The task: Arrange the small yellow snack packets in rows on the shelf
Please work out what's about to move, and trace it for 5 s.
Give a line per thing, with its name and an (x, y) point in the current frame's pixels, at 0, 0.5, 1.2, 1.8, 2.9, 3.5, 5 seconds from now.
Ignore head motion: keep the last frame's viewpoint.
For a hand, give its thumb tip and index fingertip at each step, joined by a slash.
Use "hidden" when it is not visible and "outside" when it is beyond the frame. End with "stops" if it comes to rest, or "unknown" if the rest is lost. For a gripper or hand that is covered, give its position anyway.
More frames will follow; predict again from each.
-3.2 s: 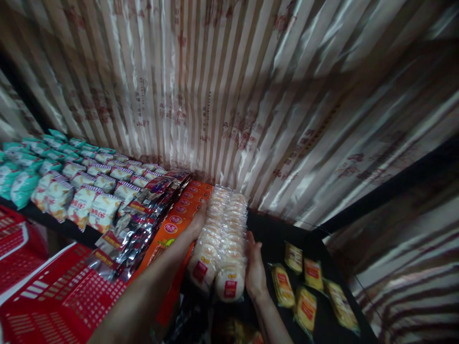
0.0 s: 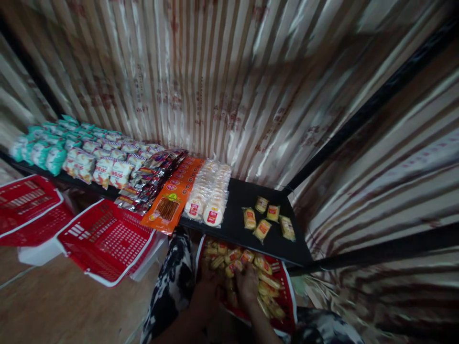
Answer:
small yellow snack packet: hidden (247, 280) (267, 240) (255, 188) (237, 174) stops
left hand: (216, 290)/(225, 286) (237, 294)/(239, 275) (264, 252)/(264, 246) (255, 199)/(254, 192) (240, 179)/(240, 178) (250, 195)/(251, 192) (250, 222)/(251, 215)
right hand: (237, 265)/(240, 262) (254, 279)/(253, 270) (270, 246)/(267, 236) (255, 192)/(258, 192) (239, 179)/(238, 177) (255, 191)/(254, 188) (262, 226)/(256, 215)

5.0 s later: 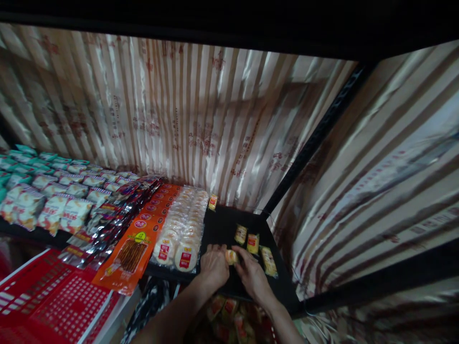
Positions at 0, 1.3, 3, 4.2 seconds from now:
small yellow snack packet: (231, 256) (224, 203) (220, 204) (220, 204)
small yellow snack packet: (241, 234) (241, 234) (232, 234) (226, 246)
left hand: (224, 261)/(226, 250) (224, 209)/(225, 209) (231, 242)/(236, 246) (220, 247)/(224, 247)
right hand: (238, 264)/(232, 250) (226, 211)/(226, 208) (235, 239)/(227, 235) (228, 251)/(225, 245)

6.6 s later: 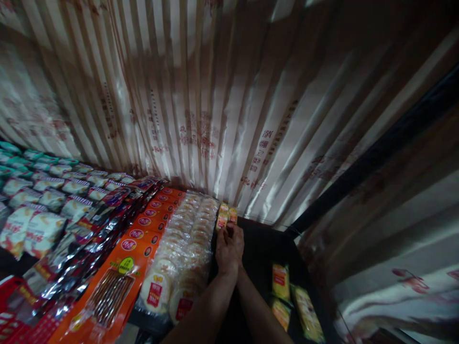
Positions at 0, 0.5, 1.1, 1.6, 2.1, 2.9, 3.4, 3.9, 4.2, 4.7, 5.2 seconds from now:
right hand: (226, 233)/(228, 227) (223, 237)/(223, 227) (240, 288)/(232, 271) outside outside outside outside outside outside outside outside

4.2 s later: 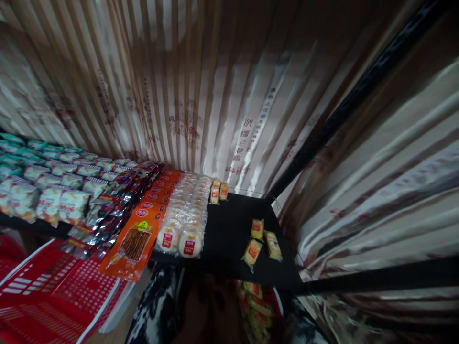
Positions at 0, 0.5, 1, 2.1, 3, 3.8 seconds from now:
small yellow snack packet: hidden (219, 316) (227, 289) (229, 198) (223, 192) (223, 194)
left hand: (205, 295)/(204, 286) (211, 326)/(212, 301) (217, 297)/(219, 277) (225, 208)/(221, 204) (220, 202)/(216, 198) (224, 208)/(221, 202)
right hand: (211, 296)/(206, 287) (223, 325)/(225, 297) (229, 297)/(226, 283) (229, 204)/(229, 201) (225, 197)/(226, 195) (224, 200)/(225, 196)

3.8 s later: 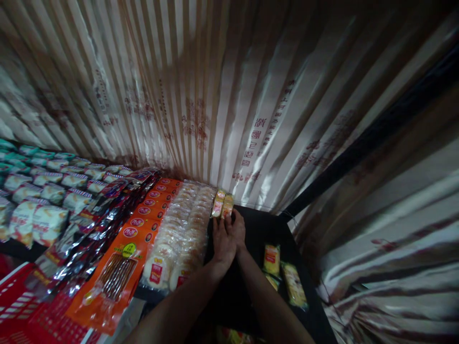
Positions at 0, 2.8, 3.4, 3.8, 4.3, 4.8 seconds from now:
small yellow snack packet: hidden hidden outside (224, 329) (235, 272) (219, 222)
left hand: (228, 228)/(225, 218) outside outside (210, 330)/(210, 302) (226, 295)/(220, 277) unknown

